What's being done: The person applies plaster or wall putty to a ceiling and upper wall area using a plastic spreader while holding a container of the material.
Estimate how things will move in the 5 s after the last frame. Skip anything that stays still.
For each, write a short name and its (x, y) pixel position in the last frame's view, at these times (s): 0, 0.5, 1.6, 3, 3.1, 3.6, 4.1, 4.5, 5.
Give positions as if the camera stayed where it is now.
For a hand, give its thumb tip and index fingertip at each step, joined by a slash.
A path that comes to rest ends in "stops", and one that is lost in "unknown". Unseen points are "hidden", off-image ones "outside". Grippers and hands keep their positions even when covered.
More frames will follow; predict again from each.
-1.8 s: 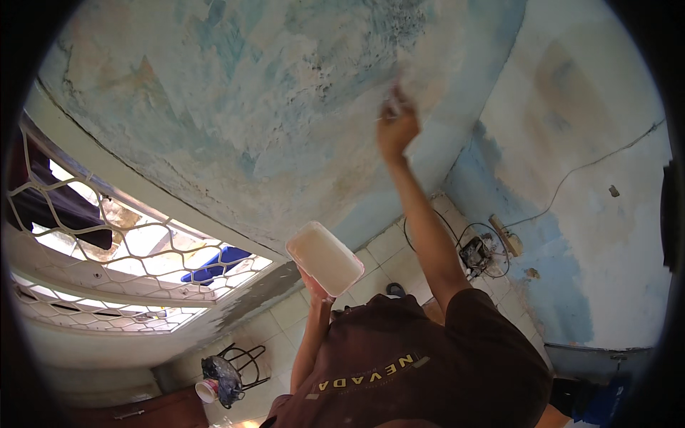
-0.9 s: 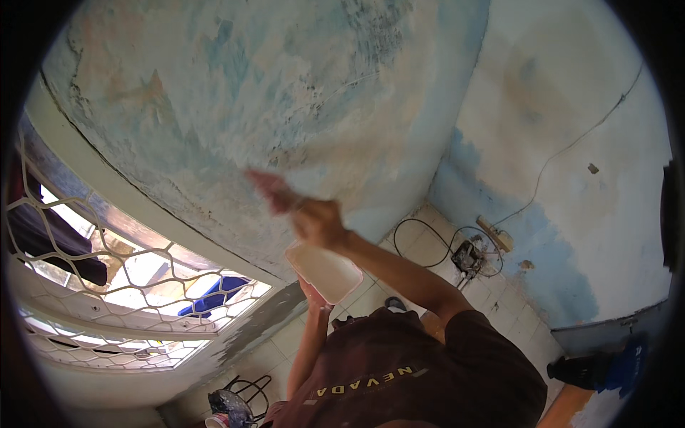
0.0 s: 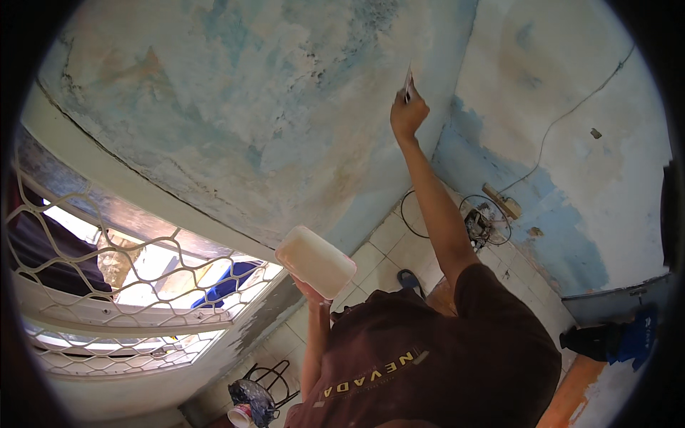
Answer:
rectangular plastic putty container: (316, 262) (326, 254) (333, 247) (358, 232) (368, 230) (408, 212) (414, 213) (411, 217) (375, 244)
red plastic putty spreader: (409, 86) (383, 116) (329, 156) (385, 201) (392, 211) (416, 208) (445, 186) (443, 184) (419, 67)
left hand: (296, 268)/(304, 254) (308, 256)/(321, 240) (314, 252)/(326, 235) (339, 234)/(341, 217) (345, 228)/(355, 212) (384, 211)/(397, 196) (388, 212)/(402, 198) (388, 217)/(399, 202) (356, 246)/(361, 232)
right hand: (392, 93)/(399, 81) (377, 126)/(376, 120) (347, 160)/(341, 141) (393, 193)/(402, 196) (398, 204)/(406, 207) (418, 205)/(424, 209) (454, 184)/(442, 184) (455, 180)/(439, 180) (408, 74)/(413, 58)

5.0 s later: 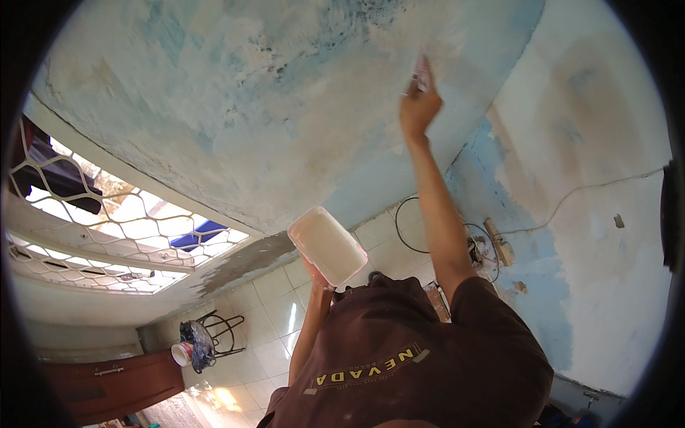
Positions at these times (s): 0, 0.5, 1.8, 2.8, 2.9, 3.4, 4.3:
rectangular plastic putty container: (327, 247) (305, 247) (301, 244) (301, 250) (299, 251) (303, 242) (295, 246)
red plastic putty spreader: (423, 75) (415, 93) (372, 112) (400, 102) (386, 103) (424, 98) (365, 101)
left hand: (307, 243)/(319, 231) (282, 249)/(300, 236) (281, 246)/(295, 232) (277, 256)/(297, 240) (277, 256)/(296, 240) (284, 244)/(305, 229) (274, 247)/(286, 233)
right hand: (407, 81)/(418, 63) (405, 100)/(405, 101) (366, 123)/(370, 113) (391, 110)/(394, 107) (380, 111)/(385, 107) (420, 105)/(423, 103) (360, 111)/(367, 98)

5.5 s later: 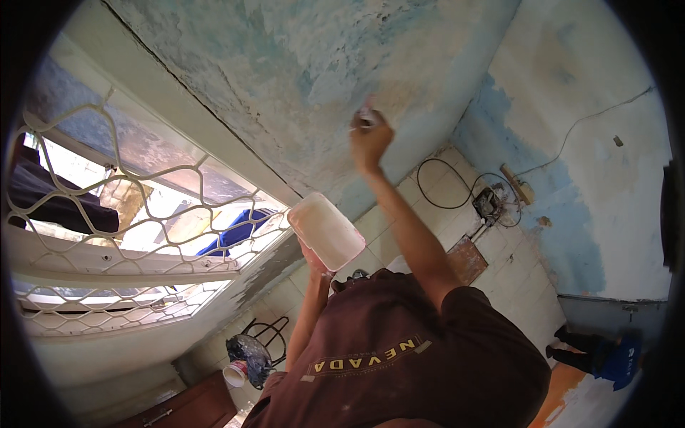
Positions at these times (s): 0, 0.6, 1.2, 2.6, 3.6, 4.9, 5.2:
rectangular plastic putty container: (325, 231) (316, 236) (325, 225) (361, 195) (373, 185) (357, 205) (346, 213)
red plastic putty spreader: (366, 111) (332, 120) (329, 137) (418, 14) (359, 51) (323, 100) (432, 57)
left hand: (304, 230)/(316, 216) (294, 236)/(303, 223) (305, 225)/(314, 213) (343, 204)/(351, 189) (354, 190)/(367, 177) (338, 205)/(343, 193) (322, 216)/(335, 202)
right hand: (360, 113)/(360, 117) (323, 139)/(327, 133) (328, 160)/(328, 150) (412, 30)/(423, 19) (378, 62)/(369, 55) (338, 125)/(331, 113) (430, 72)/(429, 68)

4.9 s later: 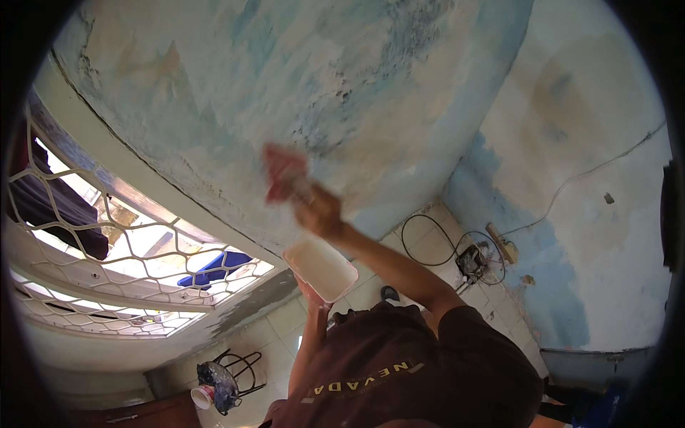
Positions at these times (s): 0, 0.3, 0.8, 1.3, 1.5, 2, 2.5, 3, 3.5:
rectangular plastic putty container: (320, 267) (310, 273) (295, 288) (296, 290) (297, 290) (307, 279) (326, 268) (375, 238) (390, 236)
red plastic putty spreader: (286, 173) (406, 126) (270, 196) (403, 130) (283, 207) (412, 140) (346, 229) (391, 226) (402, 227)
left hand: (301, 266)/(309, 254) (287, 273)/(301, 261) (278, 287)/(287, 274) (281, 291)/(288, 278) (282, 291)/(283, 279) (294, 283)/(300, 269) (301, 269)/(309, 251) (354, 237)/(367, 220) (370, 234)/(383, 217)
right hand: (298, 198)/(290, 188) (401, 142)/(401, 138) (283, 220)/(276, 209) (396, 135)/(403, 124) (297, 231)/(289, 216) (407, 145)/(406, 144) (360, 226)/(361, 213) (395, 231)/(395, 225) (410, 228)/(407, 219)

